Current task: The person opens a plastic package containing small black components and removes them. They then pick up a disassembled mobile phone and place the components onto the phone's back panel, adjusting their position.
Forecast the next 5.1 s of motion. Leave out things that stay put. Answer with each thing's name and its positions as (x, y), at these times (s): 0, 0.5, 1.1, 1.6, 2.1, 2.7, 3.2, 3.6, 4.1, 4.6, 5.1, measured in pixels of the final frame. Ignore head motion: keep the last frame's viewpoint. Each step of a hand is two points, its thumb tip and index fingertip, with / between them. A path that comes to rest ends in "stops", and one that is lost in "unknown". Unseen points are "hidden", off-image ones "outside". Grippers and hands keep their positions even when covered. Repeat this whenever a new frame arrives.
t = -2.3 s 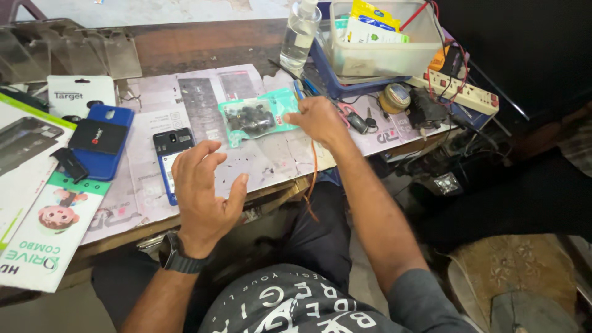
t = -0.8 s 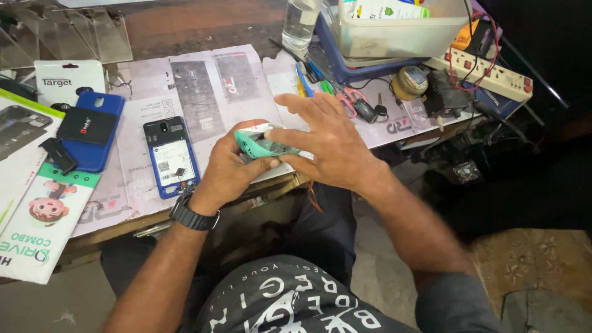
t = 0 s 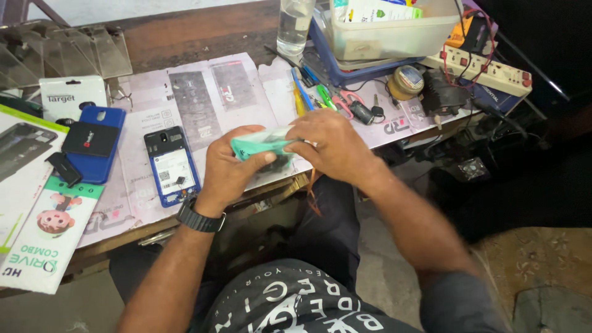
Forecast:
teal plastic pouch of black components: (265, 150) (268, 153) (260, 148) (249, 147) (250, 139) (394, 15) (391, 5) stops
left hand: (270, 155)/(264, 134) (270, 143)/(269, 138) (267, 129)/(265, 128) (244, 124)/(240, 124) (215, 127)/(203, 116) (140, 198)/(140, 200) (161, 191)/(156, 194) (168, 188)/(163, 192) (151, 204)/(149, 222) (137, 206)/(131, 229) (141, 205)/(132, 228)
right hand: (283, 149)/(287, 138) (279, 145)/(280, 140) (274, 132)/(276, 129) (274, 126)/(274, 122) (283, 119)/(280, 119) outside/(443, 1) (384, 38)/(395, 23) (381, 48)/(391, 19) (236, 151)/(238, 143) (200, 164)/(199, 157) (207, 159)/(208, 154)

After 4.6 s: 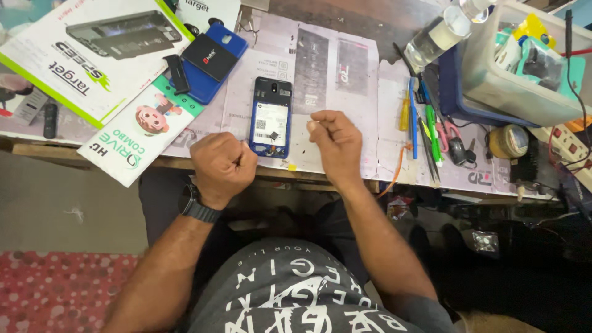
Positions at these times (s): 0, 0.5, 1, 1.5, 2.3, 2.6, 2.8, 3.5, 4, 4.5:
disassembled blue mobile phone: (271, 117) (271, 117) (271, 117) (273, 118) (271, 116) (266, 111) (264, 112) (197, 59) stops
left hand: (243, 142)/(230, 161) (244, 142)/(230, 160) (251, 138)/(237, 153) (299, 155)/(256, 109) (276, 146)/(243, 95) (268, 143)/(233, 92) (267, 140)/(228, 90) (203, 85)/(156, 38) (242, 103)/(220, 76) (294, 148)/(282, 156)
right hand: (305, 128)/(307, 121) (312, 126)/(313, 122) (319, 127)/(321, 122) (321, 126)/(322, 122) (322, 125)/(324, 120) (322, 127)/(323, 123) (323, 128)/(324, 123) (324, 127)/(324, 123) (320, 127)/(322, 123) (318, 126)/(321, 121)

